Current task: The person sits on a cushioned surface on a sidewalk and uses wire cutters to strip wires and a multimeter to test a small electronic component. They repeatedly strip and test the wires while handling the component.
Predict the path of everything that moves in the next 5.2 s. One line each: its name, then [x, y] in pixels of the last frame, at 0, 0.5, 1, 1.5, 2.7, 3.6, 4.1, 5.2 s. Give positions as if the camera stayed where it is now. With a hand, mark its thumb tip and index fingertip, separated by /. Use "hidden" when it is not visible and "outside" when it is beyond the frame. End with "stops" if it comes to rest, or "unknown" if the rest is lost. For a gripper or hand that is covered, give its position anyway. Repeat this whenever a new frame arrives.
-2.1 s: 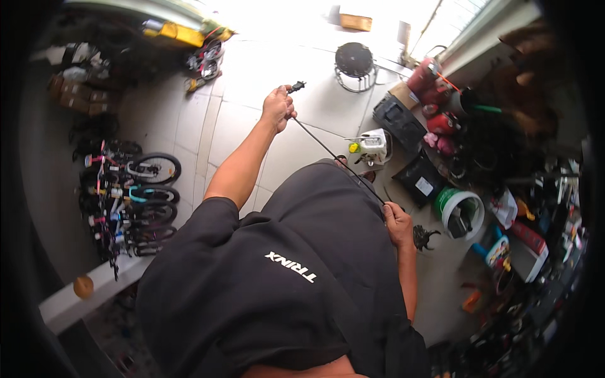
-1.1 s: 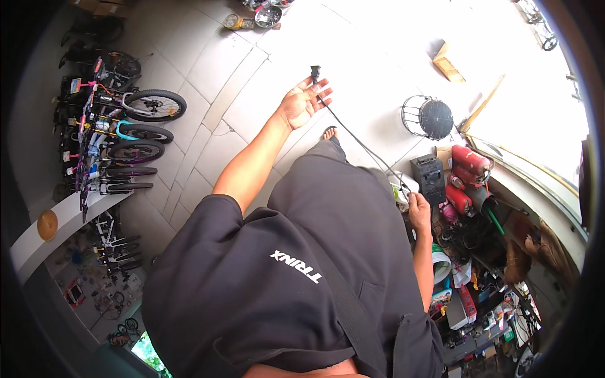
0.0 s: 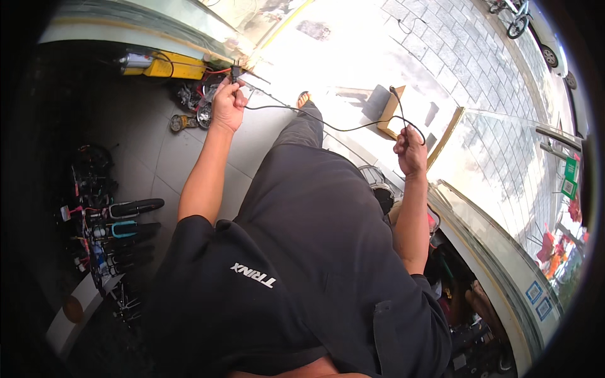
black power cord with plug: [331, 126] [352, 49] [357, 17] outside outside outside outside hidden
left hand: [236, 82]/[238, 75] [339, 22]/[339, 28] outside outside outside outside outside unknown
right hand: [409, 129]/[403, 132] [363, 62]/[356, 73] [368, 30]/[366, 31] outside outside outside outside unknown

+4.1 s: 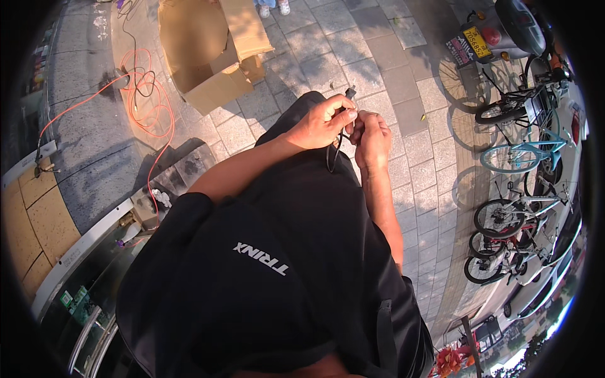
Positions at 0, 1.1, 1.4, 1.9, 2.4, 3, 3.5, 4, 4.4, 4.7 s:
black power cord with plug: [339, 140] outside hidden hidden hidden hidden hidden hidden hidden hidden
left hand: [355, 114]/[355, 115] outside unknown
right hand: [366, 114]/[361, 118] outside unknown

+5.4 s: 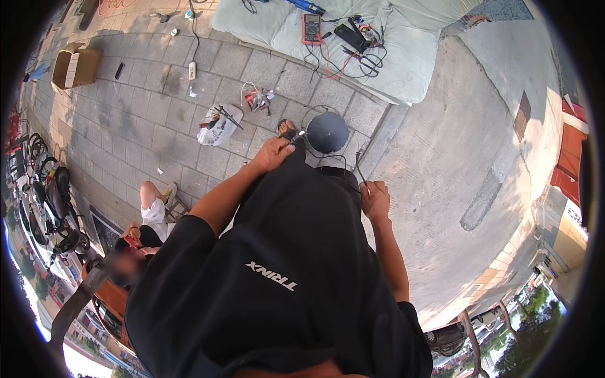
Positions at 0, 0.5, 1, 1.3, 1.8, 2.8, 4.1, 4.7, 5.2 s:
black power cord with plug: [333, 158] [325, 103] [296, 92] [306, 95] [312, 86] [331, 123] [306, 113] [302, 112] [301, 127]
round dark stool with wire legs: [327, 132] [327, 132] [325, 140] [320, 161] hidden hidden hidden hidden hidden
left hand: [292, 149]/[288, 149] [302, 149]/[301, 157] [300, 141]/[305, 147] [284, 110]/[286, 111] [293, 92]/[294, 89] [293, 140]/[294, 136] [308, 115]/[310, 114] [304, 113]/[306, 111] [294, 125]/[295, 123]
right hand: [363, 185]/[365, 185] [371, 154]/[374, 162] [326, 112]/[330, 114] [317, 145]/[322, 150] [331, 108]/[336, 107] [390, 117]/[389, 118] [306, 33]/[328, 21] [313, 38]/[331, 20] [327, 54]/[337, 49]

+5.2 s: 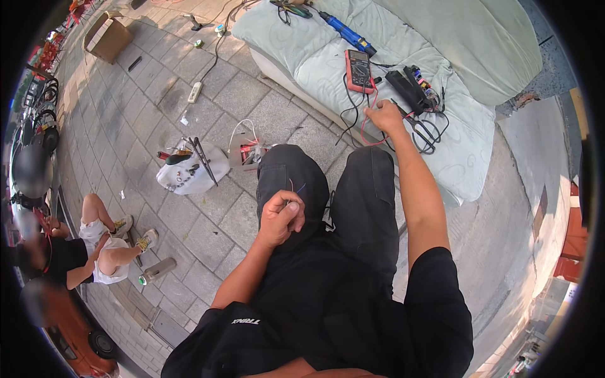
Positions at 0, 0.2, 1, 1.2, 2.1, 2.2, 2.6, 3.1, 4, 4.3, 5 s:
black power cord with plug: [307, 210] [295, 208] [293, 193] [296, 188] [349, 206] [344, 208] [330, 210] [331, 216] [345, 203] [346, 206] [341, 218]
red and black test probes: [408, 113] [411, 113] [417, 116] [433, 132] [402, 175] [400, 174] [426, 178] [415, 208] hidden hidden hidden
black scissors: [419, 129] [419, 129] [419, 129] [419, 129] [419, 129] [419, 129] [419, 129] [419, 129] [419, 129] [446, 192] [456, 174]
left hand: [295, 204]/[298, 201] [289, 200]/[292, 199] [294, 191]/[296, 190] [310, 184]/[308, 183] [372, 213]/[372, 193] [366, 215]/[367, 195] [337, 205]/[349, 197] [343, 213]/[345, 211] [359, 202]/[354, 205] [361, 205]/[357, 206] [360, 219]/[360, 218]
right hand: [366, 109]/[379, 106] [385, 117]/[388, 116] [404, 108]/[406, 116] [420, 128]/[416, 137] [403, 168]/[382, 172] [405, 150]/[385, 153] [424, 159]/[411, 168] [408, 203]/[403, 209] [427, 145]/[434, 141] [446, 205]/[446, 206] [446, 178]/[449, 182]

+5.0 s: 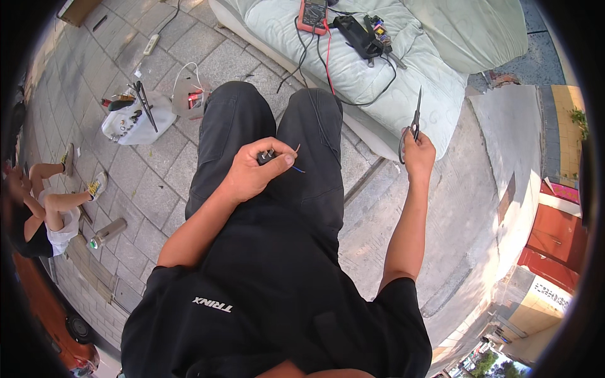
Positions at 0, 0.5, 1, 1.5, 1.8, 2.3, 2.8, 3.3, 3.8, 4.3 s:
black power cord with plug: [269, 157] [253, 142] [258, 137] [259, 141] [257, 144] [258, 150] [267, 158] [268, 160] [272, 161] [265, 161]
black scissors: [414, 128] [417, 115] stops
gray wire stripper pliers: [397, 61] [396, 60] [428, 68] [399, 137] [333, 138] [358, 147] [316, 170] [313, 173] [316, 174] [442, 170]
left hand: [292, 158]/[293, 158] [272, 141]/[274, 141] [276, 137]/[277, 137] [277, 139]/[280, 139] [278, 140]/[281, 140] [283, 150]/[285, 145] [290, 159]/[294, 155] [291, 163]/[293, 159] [296, 164]/[296, 164] [290, 158]/[292, 159]
right hand: [403, 133]/[407, 139] [399, 65]/[402, 62] [429, 72]/[435, 79] [402, 137]/[395, 124] [330, 148]/[346, 130] [349, 172]/[354, 138] [331, 188]/[320, 156] [330, 194]/[319, 161] [332, 197]/[321, 164] [421, 175]/[436, 152]

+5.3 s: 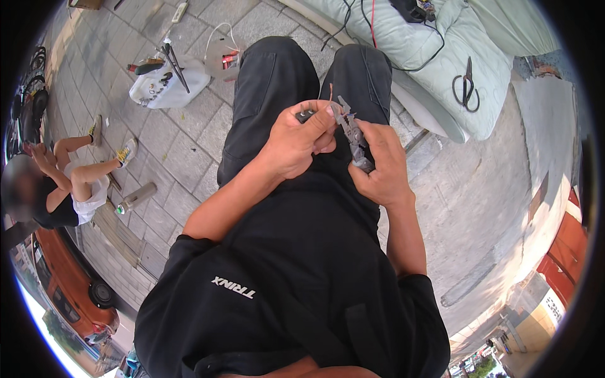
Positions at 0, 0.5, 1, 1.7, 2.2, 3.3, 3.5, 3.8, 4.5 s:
black power cord with plug: [307, 116] [303, 113] [302, 111] [313, 115] [302, 113] [302, 117] [296, 126] [273, 117] [260, 130]
gray wire stripper pliers: [354, 135] [349, 130] [350, 124] [364, 132] [501, 121] [487, 104] stops
left hand: [329, 106]/[337, 116] [323, 102]/[328, 116] [320, 98]/[323, 110] [341, 106]/[339, 123] [323, 105]/[326, 114] [323, 111]/[332, 111] [319, 120]/[326, 114] [287, 107]/[301, 102] [206, 98]/[223, 88]
right hand: [360, 159]/[360, 121] [357, 153]/[357, 118] [353, 153]/[355, 116] [368, 161]/[370, 121] [491, 119]/[503, 114] [347, 104]/[342, 105] [342, 109]/[340, 120] [370, 110]/[359, 134] [321, 123]/[320, 109]

